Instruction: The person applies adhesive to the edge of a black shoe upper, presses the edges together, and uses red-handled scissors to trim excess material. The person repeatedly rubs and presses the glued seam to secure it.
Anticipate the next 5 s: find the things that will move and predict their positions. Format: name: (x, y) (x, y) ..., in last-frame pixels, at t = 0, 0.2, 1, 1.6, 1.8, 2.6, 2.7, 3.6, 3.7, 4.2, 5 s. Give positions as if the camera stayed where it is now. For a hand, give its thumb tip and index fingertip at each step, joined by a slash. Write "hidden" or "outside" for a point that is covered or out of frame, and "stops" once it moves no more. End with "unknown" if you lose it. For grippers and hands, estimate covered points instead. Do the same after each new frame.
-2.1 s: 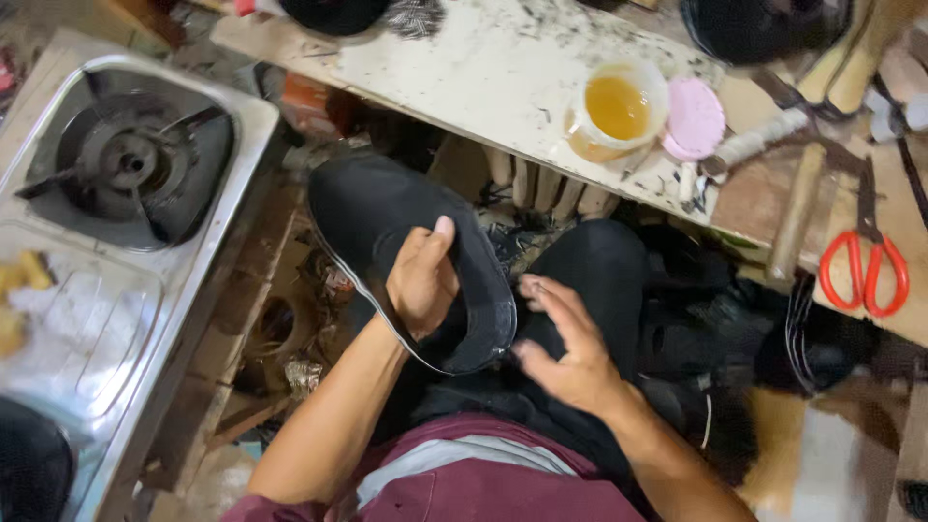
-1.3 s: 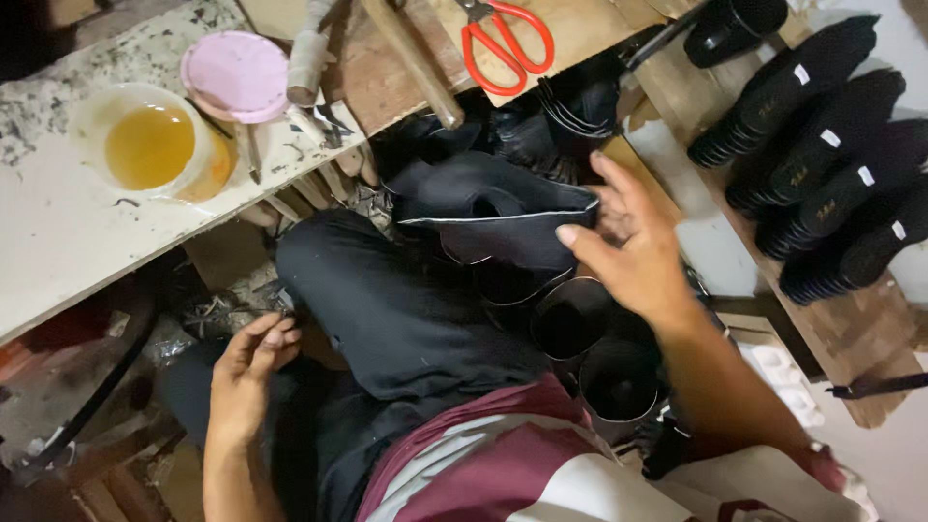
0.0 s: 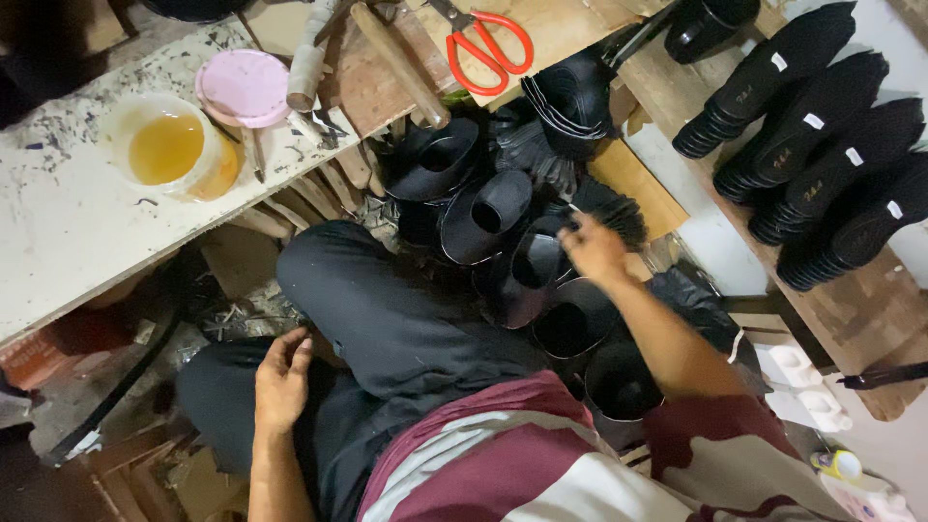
black shoe upper: (525, 273) (523, 264) (519, 266) (527, 254) (522, 247) hidden hidden hidden hidden hidden hidden
black shoe upper: outside outside outside outside outside outside outside (54, 402) (123, 381) (195, 343) (192, 392)
left hand: (309, 340)/(306, 327) (308, 336)/(304, 324) (299, 343)/(292, 331) (303, 342)/(298, 329) (302, 341)/(296, 327) (59, 299)/(9, 272) outside outside (59, 275)/(36, 266) (108, 280)/(88, 273) (158, 303)/(136, 303)
right hand: (555, 231)/(572, 211) (514, 291)/(516, 256) (496, 293)/(521, 253) (483, 274)/(512, 232) (490, 274)/(511, 234) (485, 204)/(487, 180) (478, 195)/(482, 168) (267, 202)/(251, 171) (203, 223)/(180, 189) (174, 232)/(138, 192) (140, 291)/(68, 223)

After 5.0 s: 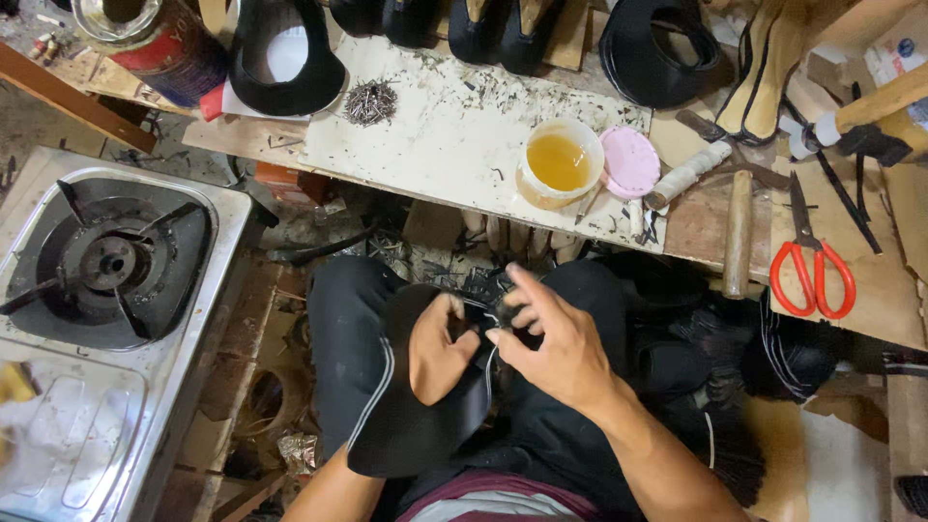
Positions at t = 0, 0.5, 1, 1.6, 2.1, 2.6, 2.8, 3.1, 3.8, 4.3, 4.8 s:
black shoe upper: (420, 391) (407, 392) (411, 390) (417, 339) (422, 349) (419, 322) (437, 315) (419, 337) (447, 330) (420, 329) (483, 332)
left hand: (476, 331)/(465, 318) (459, 347)/(464, 320) (442, 352)/(443, 319) (481, 320)/(489, 287) (486, 332)/(498, 290) (469, 305)/(479, 260) (450, 297)/(449, 250) (454, 294)/(452, 252) (482, 287)/(479, 242) (466, 274)/(467, 240) (480, 307)/(486, 257)
right hand: (502, 336)/(518, 270) (517, 313)/(518, 273) (544, 206)/(561, 160) (545, 319)/(499, 303) (543, 326)/(509, 313) (549, 325)/(508, 308) (571, 242)/(556, 221) (566, 209)/(576, 177) (552, 214)/(569, 164) (522, 312)/(503, 276) (524, 346)/(517, 337)

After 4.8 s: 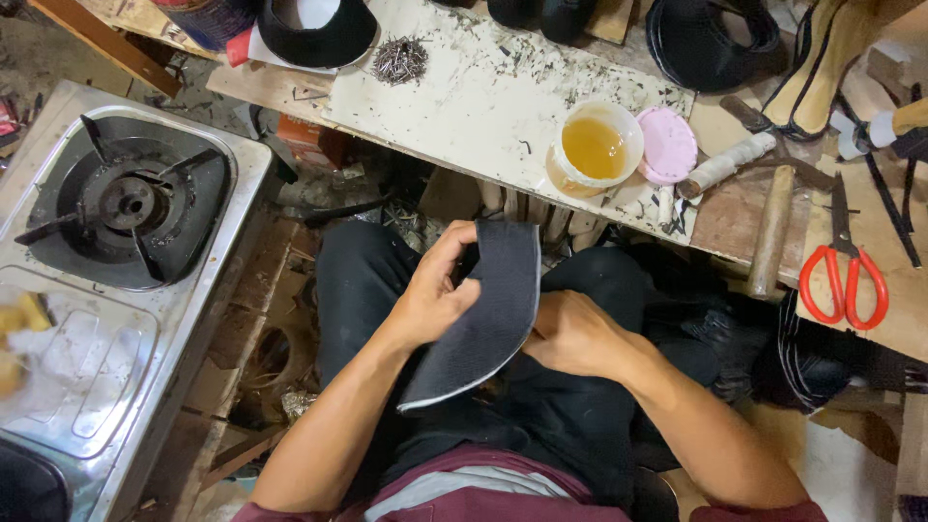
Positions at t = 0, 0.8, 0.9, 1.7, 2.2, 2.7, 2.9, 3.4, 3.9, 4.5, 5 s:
black shoe upper: (481, 312) (451, 285) (466, 279) (465, 327) (378, 342) (410, 294) (428, 307) (445, 320) (409, 227) (476, 136) (417, 162)
left hand: (481, 285)/(492, 234) (469, 248)/(464, 200) (470, 244)/(462, 202) (477, 276)/(452, 245) (455, 293)/(451, 271) (462, 262)/(474, 253) (484, 270)/(499, 267) (480, 273)/(501, 272) (466, 199)/(469, 183) (513, 74)/(507, 93) (488, 108)/(495, 117)
right hand: (522, 331)/(516, 320) (548, 293)/(539, 262) (539, 285)/(539, 243) (501, 272)/(518, 224) (553, 190)/(587, 143) (524, 296)/(521, 262) (532, 290)/(508, 266) (541, 289)/(523, 273) (576, 168)/(595, 110) (598, 66)/(626, 1) (613, 92)/(633, 39)

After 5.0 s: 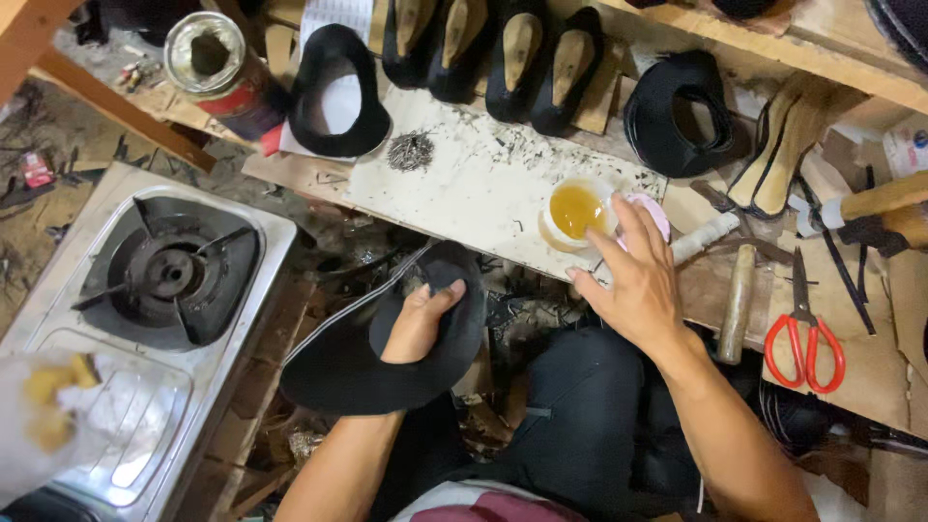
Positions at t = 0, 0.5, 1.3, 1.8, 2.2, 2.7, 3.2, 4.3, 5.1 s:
black shoe upper: (389, 336) (442, 382) (466, 382) (446, 370) (460, 380) (459, 375) (444, 371) (439, 355) (423, 314)
left hand: (457, 283)/(464, 288) (481, 305)/(496, 307) (467, 297)/(472, 279) (466, 294)/(465, 281) (464, 292)/(472, 290) (459, 286)/(467, 282) (462, 308)/(465, 311) (458, 294)/(469, 289) (461, 302)/(470, 306)
right hand: (571, 275)/(589, 230) (529, 347)/(499, 324) (526, 371)/(519, 336) (567, 256)/(587, 245) (526, 344)/(502, 317) (530, 349)/(492, 338) (526, 287)/(537, 250) (522, 343)/(503, 328) (529, 268)/(554, 224)

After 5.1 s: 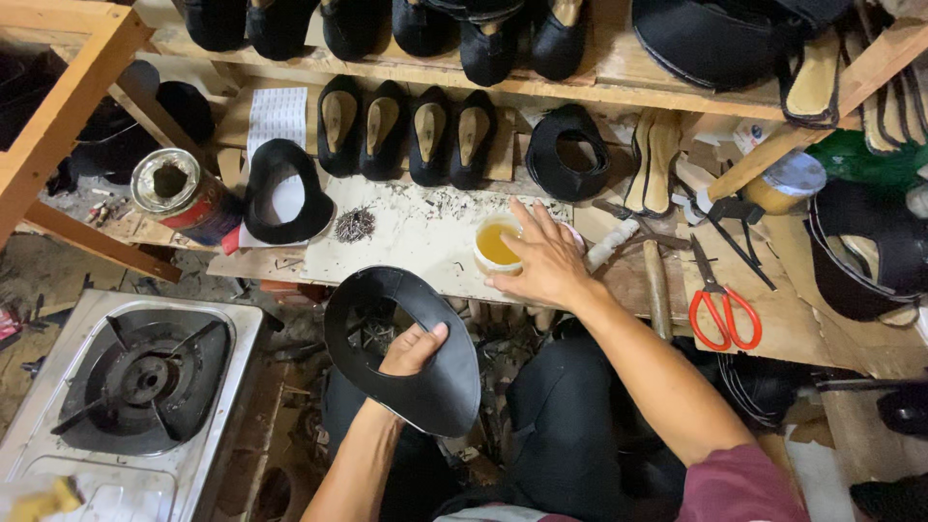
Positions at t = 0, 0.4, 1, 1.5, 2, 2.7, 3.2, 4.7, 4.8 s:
black shoe upper: (409, 348) (412, 339) (417, 330) (416, 323) (383, 333) (400, 346) (361, 398) (414, 388) (423, 382)
left hand: (442, 329)/(451, 331) (443, 323)/(454, 317) (456, 305)/(468, 305) (450, 318)/(467, 318) (426, 333)/(435, 336) (443, 351)/(460, 353) (392, 329)/(398, 312) (421, 324)/(446, 320) (430, 320)/(451, 319)
right hand: (496, 285)/(508, 244) (507, 315)/(507, 298) (517, 333)/(492, 317) (490, 352)/(476, 302) (505, 275)/(514, 244) (505, 358)/(475, 346) (524, 318)/(503, 307) (486, 355)/(472, 326) (478, 353)/(469, 307)

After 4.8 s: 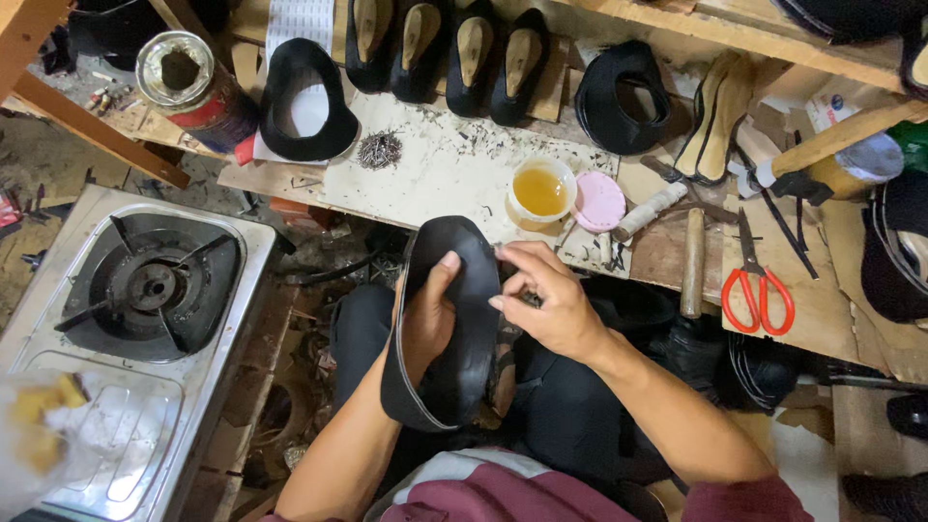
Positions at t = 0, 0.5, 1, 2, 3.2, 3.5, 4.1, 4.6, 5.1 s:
black shoe upper: (441, 322) (447, 320) (454, 322) (445, 312) (444, 274) (448, 274) (425, 288) (596, 369) outside
left hand: (455, 261)/(476, 263) (458, 276)/(464, 263) (470, 281)/(485, 272) (469, 294)/(457, 314) (479, 259)/(479, 283) (479, 261)/(482, 281) (453, 254)/(455, 292) (431, 349)/(439, 338) (362, 304)/(343, 290)
right hand: (500, 300)/(497, 253) (533, 227)/(540, 214) (520, 294)/(495, 274) (524, 241)/(537, 202) (530, 322)/(499, 309) (527, 325)/(507, 319) (501, 382)/(538, 318) (617, 450)/(711, 422) outside

